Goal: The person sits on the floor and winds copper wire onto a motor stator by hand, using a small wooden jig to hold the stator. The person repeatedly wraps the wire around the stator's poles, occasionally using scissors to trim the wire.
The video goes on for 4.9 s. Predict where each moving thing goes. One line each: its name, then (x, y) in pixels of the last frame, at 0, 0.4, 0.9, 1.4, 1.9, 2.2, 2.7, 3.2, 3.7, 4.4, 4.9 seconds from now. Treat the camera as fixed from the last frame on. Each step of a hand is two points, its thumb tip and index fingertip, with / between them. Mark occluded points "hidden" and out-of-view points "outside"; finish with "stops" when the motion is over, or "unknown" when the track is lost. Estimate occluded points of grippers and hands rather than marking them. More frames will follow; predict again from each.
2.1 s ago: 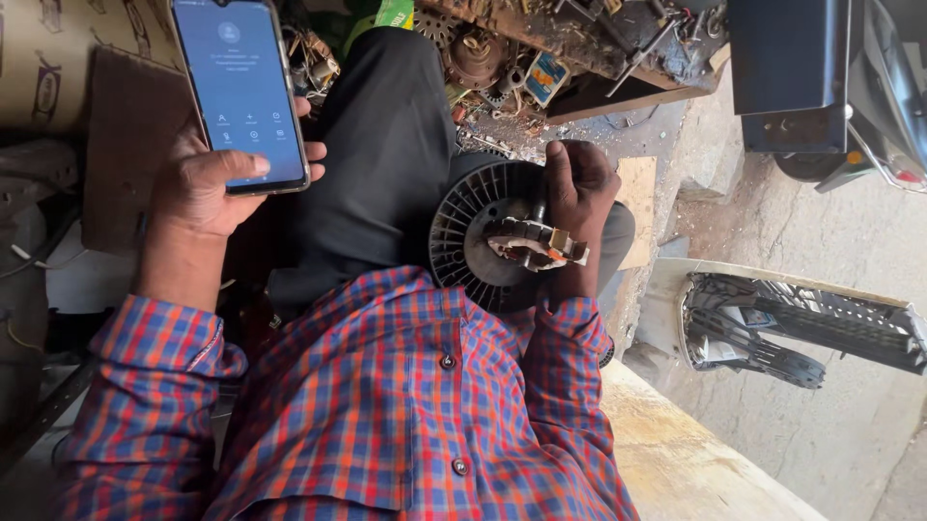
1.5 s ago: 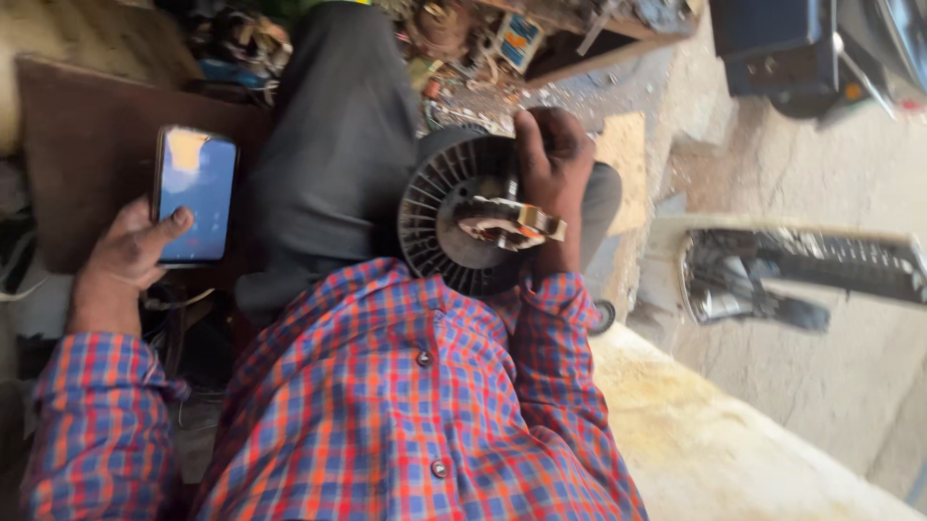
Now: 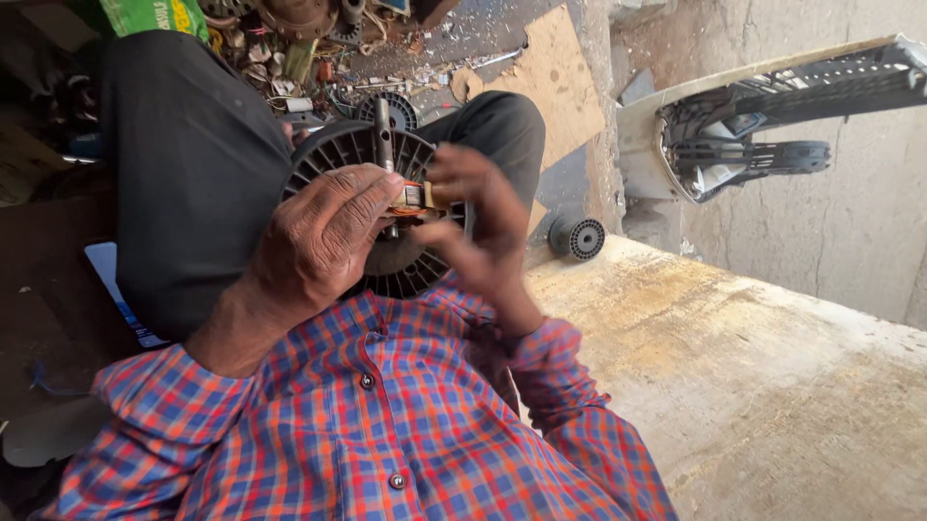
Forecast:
motor stator mounted on a black spool jig: (380, 207) (380, 214) (362, 225) (362, 225) (362, 225) (362, 225) (366, 227) (372, 239) stops
left hand: (381, 212)/(392, 181) (358, 159)/(326, 92) (382, 186)/(381, 173) (429, 166)/(416, 137) (369, 200)/(346, 188) (400, 141)/(388, 120) (393, 260)/(379, 249) (428, 115)/(424, 102) (399, 244)/(407, 223) (417, 191)/(409, 169) (433, 191)/(414, 166)
right hand: (432, 220)/(442, 185) (402, 173)/(387, 169) (407, 329)/(387, 309) (457, 191)/(444, 167) (434, 127)/(431, 116) (415, 316)/(404, 300) (422, 216)/(419, 198) (475, 208)/(467, 199) (454, 379)/(423, 358) (432, 331)/(429, 319) (483, 174)/(485, 170)

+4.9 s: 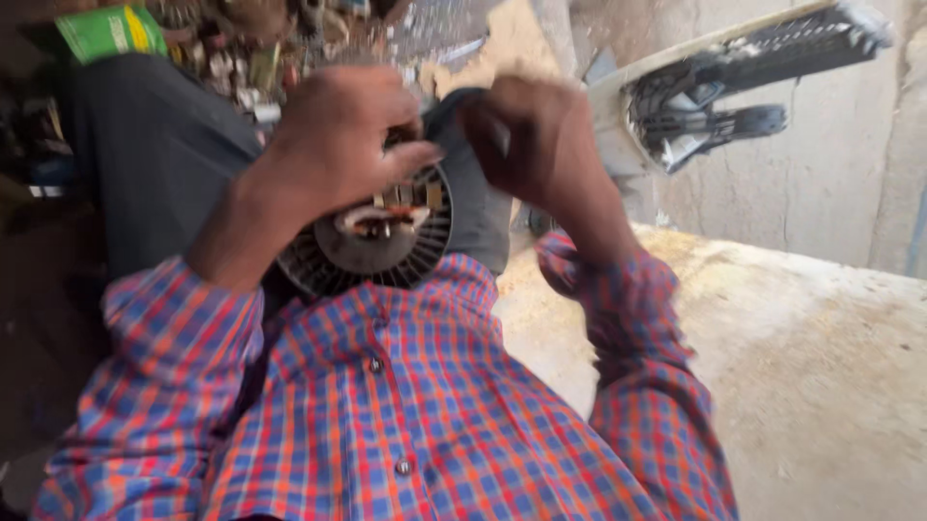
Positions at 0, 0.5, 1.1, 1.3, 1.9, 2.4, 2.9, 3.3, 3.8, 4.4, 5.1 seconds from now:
motor stator mounted on a black spool jig: (372, 219) (372, 219) (382, 209) (378, 219) (378, 219) (388, 204) (380, 203) (380, 203) (380, 203) (380, 203) (389, 206)
left hand: (429, 163)/(409, 140) (361, 214)/(348, 208) (363, 237)/(353, 231) (431, 152)/(407, 130) (432, 147)/(413, 132) (375, 248)/(364, 244) (406, 250)/(401, 233) (441, 146)/(426, 128) (374, 215)/(362, 209) (379, 236)/(375, 228) (365, 198)/(370, 159)
right hand: (473, 148)/(475, 144) (410, 152)/(410, 140) (415, 153)/(409, 143) (461, 139)/(459, 130) (467, 132)/(462, 130) (405, 156)/(394, 143) (419, 251)/(402, 248) (475, 164)/(466, 139) (429, 131)/(435, 121) (404, 155)/(400, 141) (415, 69)/(411, 50)

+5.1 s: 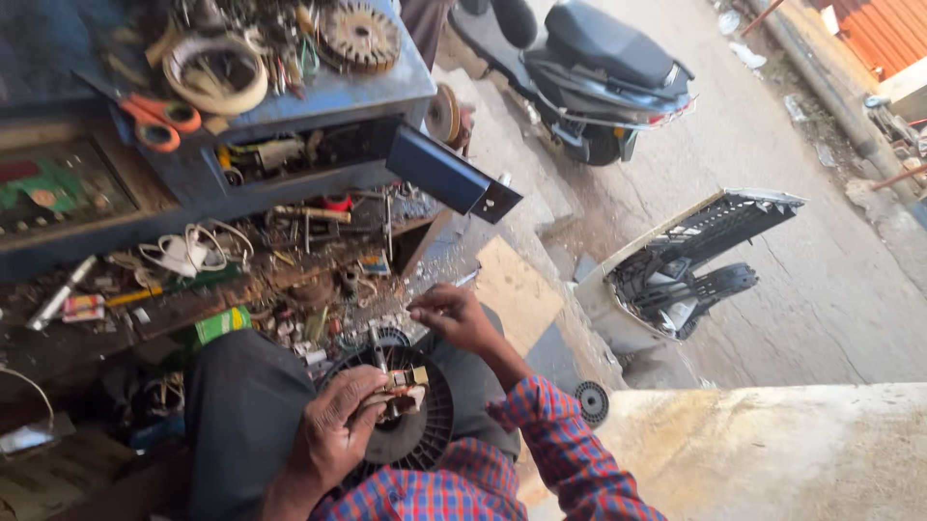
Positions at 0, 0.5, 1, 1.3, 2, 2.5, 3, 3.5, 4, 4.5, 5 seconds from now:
left hand: (381, 404)/(380, 374) (321, 368)/(288, 303) (312, 356)/(273, 308) (306, 336)/(257, 295) (307, 328)/(277, 306) (315, 325)/(286, 295) (305, 338)/(274, 314) (343, 367)/(352, 326) (361, 363)/(358, 330) (357, 358)/(359, 331) (367, 367)/(361, 336)
right hand: (407, 310)/(405, 300) (445, 349)/(454, 314) (438, 349)/(448, 319) (434, 348)/(444, 318) (438, 347)/(450, 317) (437, 353)/(447, 324) (434, 347)/(420, 326) (426, 344)/(423, 329) (388, 355)/(385, 340) (385, 352)/(378, 342) (385, 352)/(378, 342)

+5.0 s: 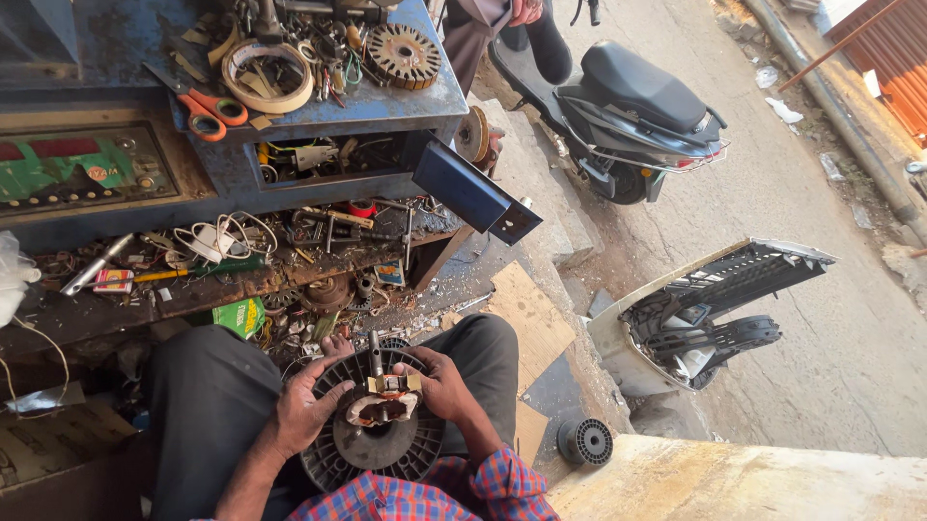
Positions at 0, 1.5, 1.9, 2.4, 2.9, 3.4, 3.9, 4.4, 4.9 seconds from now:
motor stator mounted on a black spool jig: (377, 414) (376, 414) (376, 414) (374, 412) (376, 412) (377, 412) (377, 404) (383, 389) (373, 389)
left hand: (369, 371)/(367, 341) (367, 368)/(368, 337) (367, 369)/(367, 340) (366, 370)/(366, 342) (360, 372)/(363, 344) (360, 373)/(360, 346) (361, 375)/(366, 341) (387, 407)/(386, 390) (413, 377)/(404, 366)
right hand: (389, 359)/(383, 350) (390, 359)/(386, 348) (390, 359)/(385, 349) (451, 363)/(473, 330) (498, 377)/(523, 349) (510, 372)/(530, 345) (511, 365)/(522, 347) (394, 372)/(371, 375) (443, 388)/(437, 386)

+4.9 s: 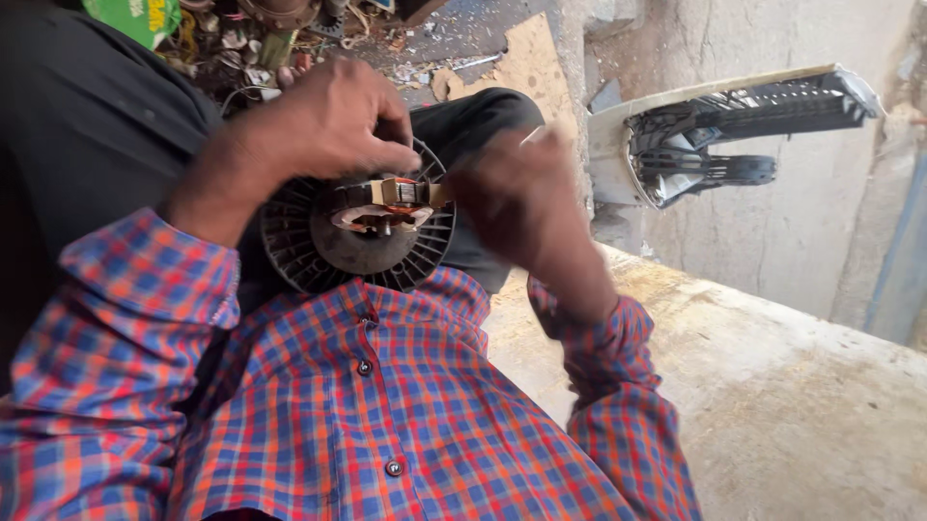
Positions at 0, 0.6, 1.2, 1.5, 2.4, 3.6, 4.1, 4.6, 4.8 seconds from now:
motor stator mounted on a black spool jig: (369, 213) (369, 213) (369, 213) (369, 213) (369, 213) (369, 213) (369, 213) (369, 213) (397, 214)
left hand: (412, 163)/(400, 143) (428, 166)/(399, 146) (407, 253)/(406, 243) (396, 159)/(368, 156) (416, 167)/(396, 143) (405, 177)/(391, 172) (396, 239)/(390, 227) (410, 205)/(411, 190) (375, 232)/(370, 224)
right hand: (452, 189)/(448, 187) (473, 68)/(475, 61) (409, 259)/(423, 248) (438, 134)/(443, 123) (425, 303)/(428, 296) (455, 127)/(455, 123) (430, 166)/(416, 162) (440, 291)/(449, 278) (423, 155)/(424, 144)

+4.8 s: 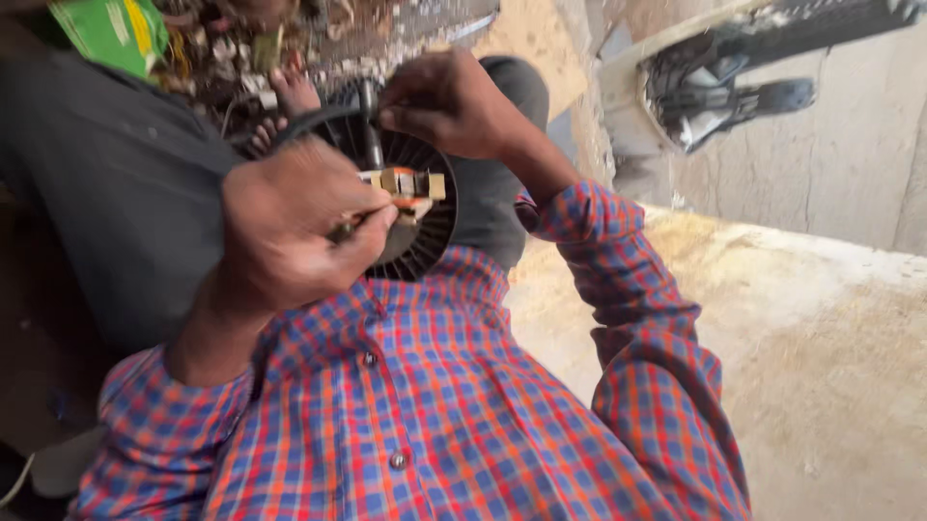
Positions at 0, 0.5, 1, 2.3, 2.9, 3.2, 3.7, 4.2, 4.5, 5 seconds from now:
motor stator mounted on a black spool jig: (381, 195) (365, 197) (365, 197) (361, 189) (372, 200) (375, 191) stops
left hand: (371, 217)/(364, 210) (367, 240)/(370, 222) (434, 115)/(427, 95) (392, 227)/(382, 194) (361, 230)/(354, 226) (445, 128)/(422, 102) (362, 198)/(347, 194) (377, 226)/(361, 218) (423, 135)/(400, 107) (360, 166)/(348, 164)
right hand: (411, 132)/(411, 121) (431, 201)/(413, 195) (442, 260)/(439, 247) (407, 208)/(396, 185) (381, 146)/(381, 129) (460, 132)/(456, 129) (413, 105)/(411, 95) (434, 182)/(435, 174) (450, 110)/(449, 104) (429, 112)/(428, 105)

